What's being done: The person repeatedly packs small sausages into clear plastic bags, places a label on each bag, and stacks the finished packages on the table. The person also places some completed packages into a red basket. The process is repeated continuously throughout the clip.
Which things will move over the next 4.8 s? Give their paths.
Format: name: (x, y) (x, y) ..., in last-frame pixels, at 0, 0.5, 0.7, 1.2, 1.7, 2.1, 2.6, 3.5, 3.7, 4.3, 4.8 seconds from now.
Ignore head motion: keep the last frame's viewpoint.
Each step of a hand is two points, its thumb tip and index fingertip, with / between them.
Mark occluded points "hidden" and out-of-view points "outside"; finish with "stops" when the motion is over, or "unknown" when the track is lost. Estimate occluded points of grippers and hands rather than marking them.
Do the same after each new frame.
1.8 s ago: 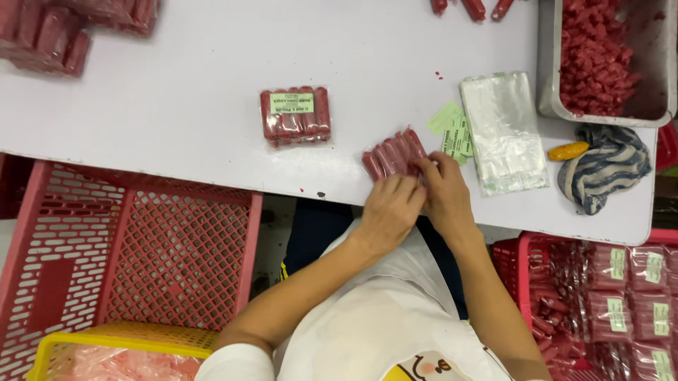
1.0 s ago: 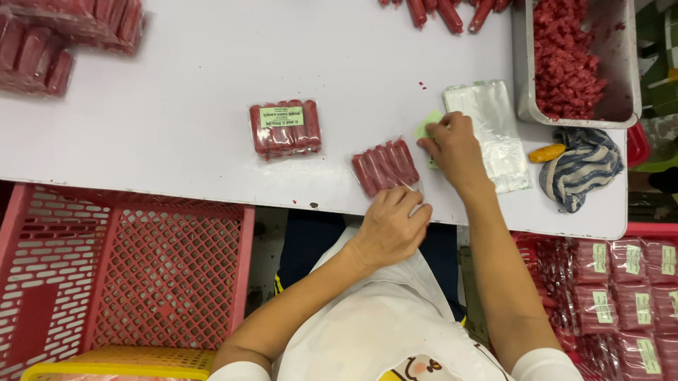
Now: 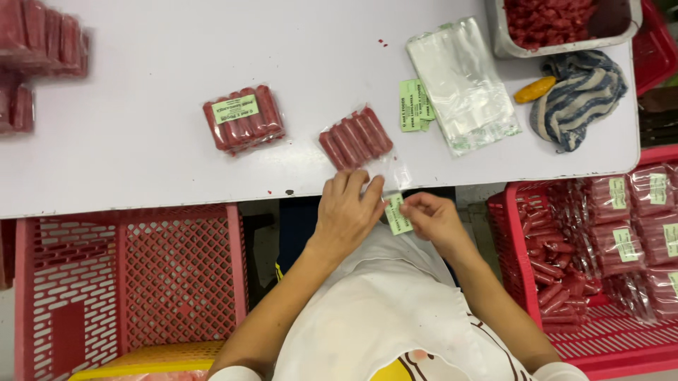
clear bag of sausages: (359, 142) (348, 146) (360, 145) (358, 152) (372, 149) (380, 170) (347, 141) (351, 162) (323, 153) (241, 108) (236, 114)
green paper label: (397, 214) (400, 183) (398, 181) (372, 157) (374, 153) (372, 176) hidden hidden (320, 154) (237, 99) (231, 106)
left hand: (388, 198)/(381, 176) (375, 192)/(378, 190) (377, 198)/(380, 195) (391, 202)/(395, 199) (358, 164)/(356, 157) (401, 138)/(403, 132) (335, 143)/(321, 141) (324, 178)/(319, 157) (288, 168)/(266, 140) (244, 109)/(227, 89) (474, 131)/(474, 129)
right hand: (402, 211)/(403, 206) (410, 177)/(411, 173) (409, 186)/(408, 189) (374, 156)/(379, 170) (390, 202)/(389, 188) (407, 192)/(403, 187) (353, 143)/(357, 126) (348, 170)/(346, 148) (336, 163)/(333, 117) (360, 147)/(356, 134) (509, 171)/(503, 160)

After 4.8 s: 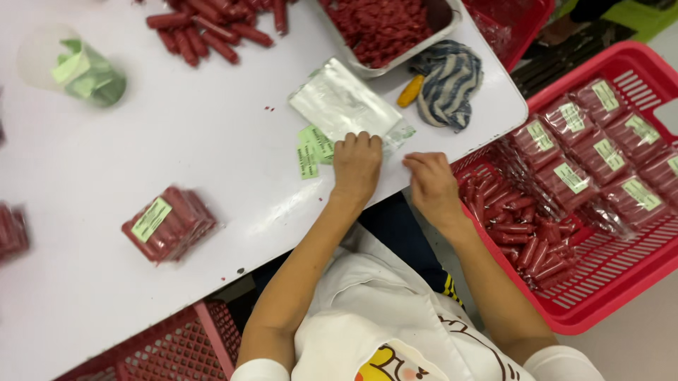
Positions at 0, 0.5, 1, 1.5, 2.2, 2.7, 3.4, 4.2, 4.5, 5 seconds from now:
clear plastic bag: hidden (355, 107) (417, 185) (259, 172) (284, 188) (283, 186) (276, 178) (247, 199) (264, 185) (297, 197)
handful of red sausages: hidden hidden hidden hidden (505, 184) (472, 188) (477, 197) (287, 196) (291, 194) (302, 200)
left hand: (375, 146)/(373, 145) (385, 146)/(385, 143) (429, 199)/(421, 202) (277, 198)/(285, 195) (291, 216)/(302, 202) (293, 213)/(302, 201) (300, 199)/(302, 204) (294, 206)/(294, 202) (309, 201)/(312, 197) (346, 205)/(347, 200)
right hand: (416, 169)/(404, 162) (398, 144)/(393, 141) (426, 210)/(428, 203) (479, 209)/(499, 192) (500, 186)/(504, 183) (458, 199)/(472, 178) (493, 209)/(484, 178) (307, 213)/(308, 193) (319, 213)/(313, 194) (342, 218)/(338, 215)

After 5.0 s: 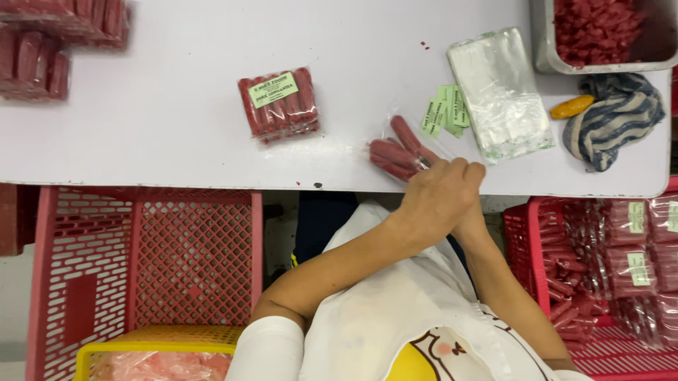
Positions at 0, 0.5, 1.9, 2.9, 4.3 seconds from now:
clear plastic bag: (408, 146) (404, 142) (407, 153) (372, 125) (378, 132)
handful of red sausages: (402, 151) (400, 140) (400, 148) (374, 121) (376, 129)
left hand: (467, 180)/(472, 176) (378, 153)/(375, 146) (378, 145)/(374, 130) (398, 161)/(402, 138) (400, 145)/(400, 133)
right hand: (431, 189)/(428, 184) (424, 152)/(425, 134) (574, 226)/(592, 225) (406, 169)/(432, 141) (415, 175)/(418, 150)

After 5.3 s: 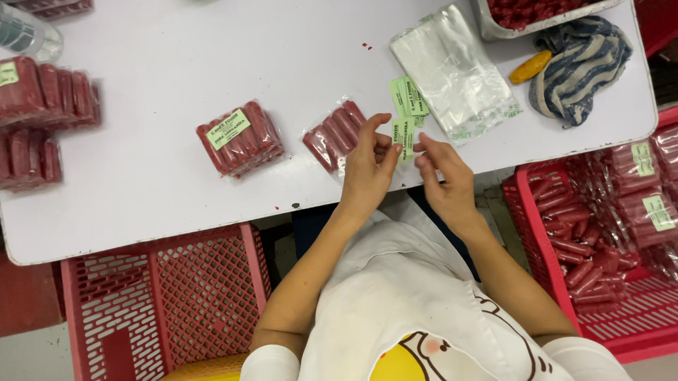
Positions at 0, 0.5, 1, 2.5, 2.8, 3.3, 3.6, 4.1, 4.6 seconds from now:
clear plastic bag: (338, 139) (339, 139) (347, 151) (332, 169) (338, 175) (339, 167) (282, 160) (226, 131) (226, 131)
handful of red sausages: (336, 135) (334, 132) (340, 149) (329, 168) (337, 176) (339, 167) (282, 160) (226, 132) (226, 132)
green paper label: (403, 139) (383, 199) (368, 152) hidden hidden hidden (278, 161) (216, 126) (216, 126)
left hand: (397, 147)/(385, 117) (362, 186)/(360, 181) (359, 183)/(361, 172) (315, 181)/(314, 178) (320, 172)/(315, 172) (322, 189)/(313, 166) (266, 179)/(236, 163) (193, 129)/(164, 120) (476, 119)/(484, 108)
right hand: (419, 157)/(420, 136) (387, 196)/(388, 201) (367, 155)/(371, 171) (355, 174)/(362, 171) (345, 189)/(344, 173) (345, 177)/(333, 144) (311, 164)/(301, 115) (308, 136)/(305, 120) (513, 166)/(509, 155)

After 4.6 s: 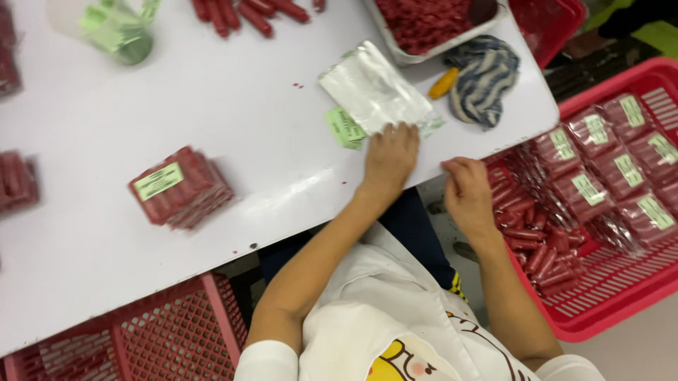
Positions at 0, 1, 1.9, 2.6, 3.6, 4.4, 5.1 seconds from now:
clear plastic bag: hidden (399, 94) (297, 157) (306, 171) (302, 169) (272, 168) (296, 173)
handful of red sausages: hidden hidden hidden (521, 180) (547, 194) (336, 183) (328, 172)
left hand: (409, 138)/(414, 128) (415, 130)/(416, 140) (289, 201)/(302, 199) (321, 182)/(325, 182) (323, 187)/(323, 188) (305, 173)/(304, 166) (353, 185)/(352, 177)
right hand: (451, 174)/(444, 165) (522, 218)/(512, 209) (506, 189)/(503, 186) (524, 185)/(521, 179) (555, 192)/(571, 174) (342, 193)/(341, 171) (358, 190)/(358, 174)

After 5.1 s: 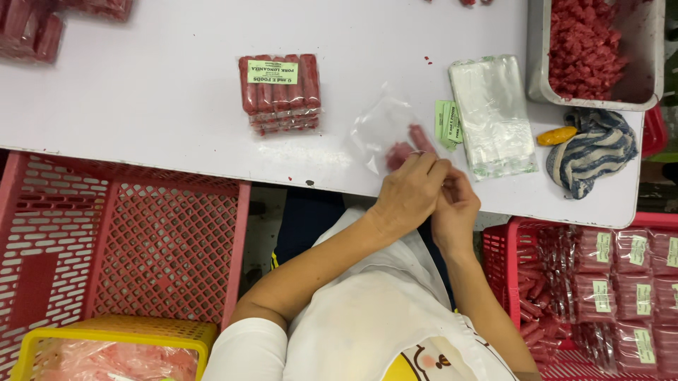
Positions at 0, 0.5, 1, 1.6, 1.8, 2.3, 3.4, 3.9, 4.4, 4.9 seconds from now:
clear plastic bag: (390, 132) (392, 151) (400, 157) (401, 160) (414, 165) (403, 169) (393, 159) (381, 147) (375, 151) (379, 146)
handful of red sausages: (410, 149) (398, 152) (397, 157) (396, 158) (403, 158) (394, 161) (390, 155) (379, 144) (374, 147) (377, 142)
left hand: (438, 173)/(441, 165) (453, 182)/(454, 178) (378, 157)/(378, 145) (384, 152)/(379, 145) (382, 147)/(379, 139) (373, 145)/(371, 141) (379, 161)/(380, 143) (407, 189)/(414, 181) (386, 204)/(388, 196) (396, 179)/(399, 157)
right hand: (428, 180)/(437, 166) (417, 189)/(416, 175) (418, 172)/(415, 148) (414, 185)/(397, 160) (466, 215)/(451, 204) (520, 253)/(518, 245) (404, 185)/(400, 174) (398, 167)/(406, 143) (382, 179)/(387, 144) (411, 184)/(412, 153)

